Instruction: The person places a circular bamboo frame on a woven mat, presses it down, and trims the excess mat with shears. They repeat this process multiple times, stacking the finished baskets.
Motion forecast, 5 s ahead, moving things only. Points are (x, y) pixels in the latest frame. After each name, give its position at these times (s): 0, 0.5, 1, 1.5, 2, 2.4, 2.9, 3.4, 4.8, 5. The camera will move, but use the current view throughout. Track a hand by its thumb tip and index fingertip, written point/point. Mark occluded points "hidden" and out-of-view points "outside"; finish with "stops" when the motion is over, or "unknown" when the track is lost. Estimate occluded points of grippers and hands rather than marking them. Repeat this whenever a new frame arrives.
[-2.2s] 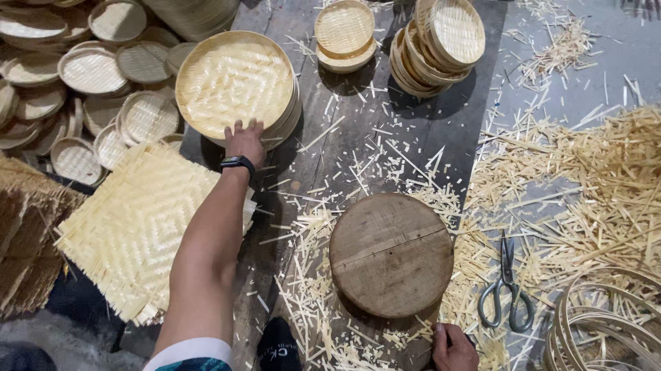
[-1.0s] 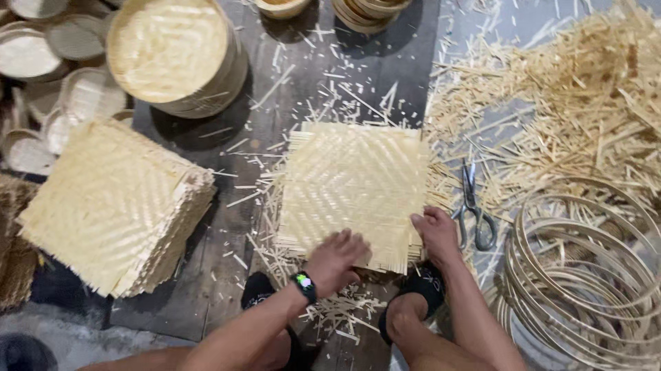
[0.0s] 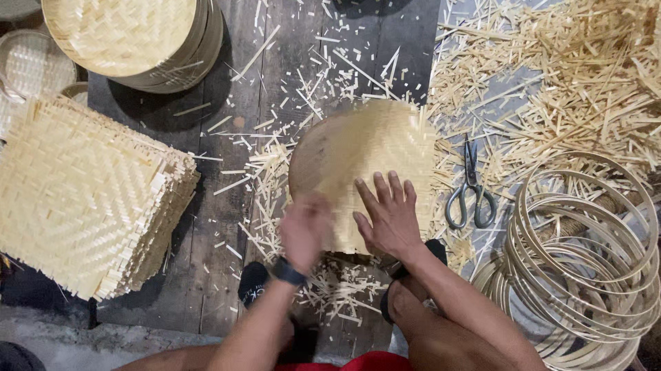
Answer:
square woven bamboo mat: (370, 175) (338, 178) (354, 177) stops
circular bamboo hoop: hidden hidden (580, 244) outside (471, 154) (380, 224) (405, 277) (417, 247) (353, 176) (353, 174)
left hand: (322, 205)/(317, 202) (283, 187)/(263, 180) outside outside (310, 195)/(348, 179) (247, 160)/(265, 185) (319, 194)/(322, 227) (317, 188)/(326, 218) (290, 174)/(283, 166) (289, 172)/(282, 167)
right hand: (358, 215)/(361, 181) (364, 218)/(370, 186) (543, 270)/(545, 265) (598, 253)/(621, 249) (569, 284)/(542, 248) (519, 174)/(473, 170) (405, 188)/(444, 184) (481, 131)/(487, 176) (418, 183)/(421, 176) (417, 181)/(421, 173)

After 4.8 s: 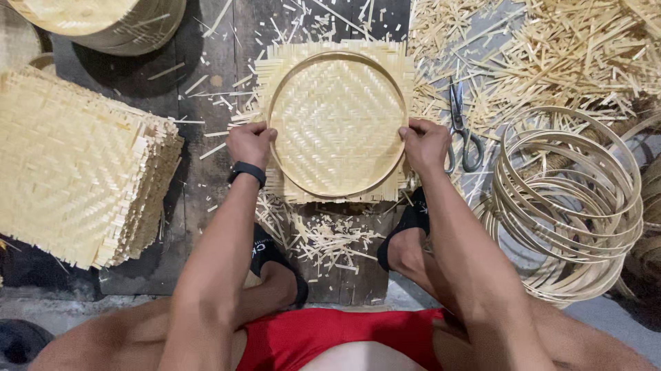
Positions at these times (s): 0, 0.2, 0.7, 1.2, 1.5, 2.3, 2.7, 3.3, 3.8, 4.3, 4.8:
square woven bamboo mat: (335, 122) (335, 122) (335, 122) (335, 122) (335, 122) (342, 131) (341, 132) (341, 125) (338, 129) (336, 125) (354, 128)
circular bamboo hoop: (337, 125) (337, 123) (338, 126) (337, 127) (343, 123) (343, 131) (341, 133) (340, 128) (338, 132) (336, 127) (353, 130)
left hand: (274, 131)/(266, 123) (273, 129)/(265, 124) (277, 130)/(271, 126) (279, 127)/(265, 122) (336, 63)/(333, 50) (337, 63)/(325, 80) (320, 56)/(310, 59) (293, 72)/(286, 101) (255, 104)/(250, 101) (258, 106)/(278, 120) (244, 100)/(280, 108)
right hand: (403, 129)/(406, 121) (403, 127)/(406, 119) (402, 129)/(405, 123) (397, 130)/(402, 120) (314, 198)/(314, 158) (366, 65)/(365, 69) (382, 73)/(383, 101) (309, 195)/(308, 159) (396, 151)/(397, 131) (399, 113)/(403, 112) (449, 100)/(416, 109)

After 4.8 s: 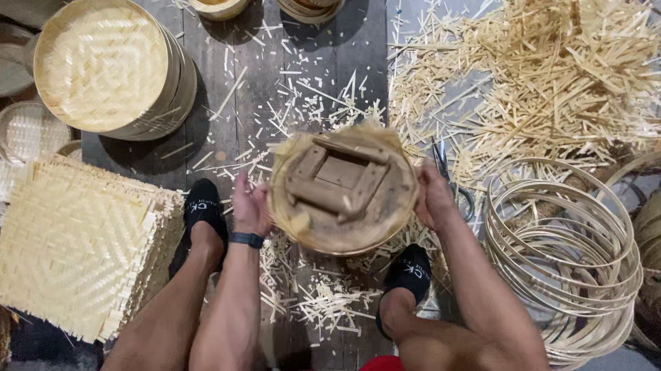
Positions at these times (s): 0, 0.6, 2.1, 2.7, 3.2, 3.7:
square woven bamboo mat: (343, 192) (342, 211) (338, 211) (337, 213) stops
round wooden mold: (343, 188) (340, 209) (337, 213) stops
circular bamboo hoop: (343, 194) (342, 212) (337, 213) (336, 215) stops
metal shears: (446, 177) (446, 177) (413, 201) (393, 185) (402, 194) (410, 196)
left hand: (243, 173)/(276, 177) (330, 223)/(292, 199) (374, 226)/(363, 187) (359, 245)/(371, 204) (343, 257)/(369, 219) (368, 248)/(353, 209)
right hand: (429, 161)/(400, 169) (353, 202)/(347, 169) (407, 213)/(426, 208) (409, 204)/(422, 193) (412, 200)/(422, 192) (415, 199)/(420, 197)

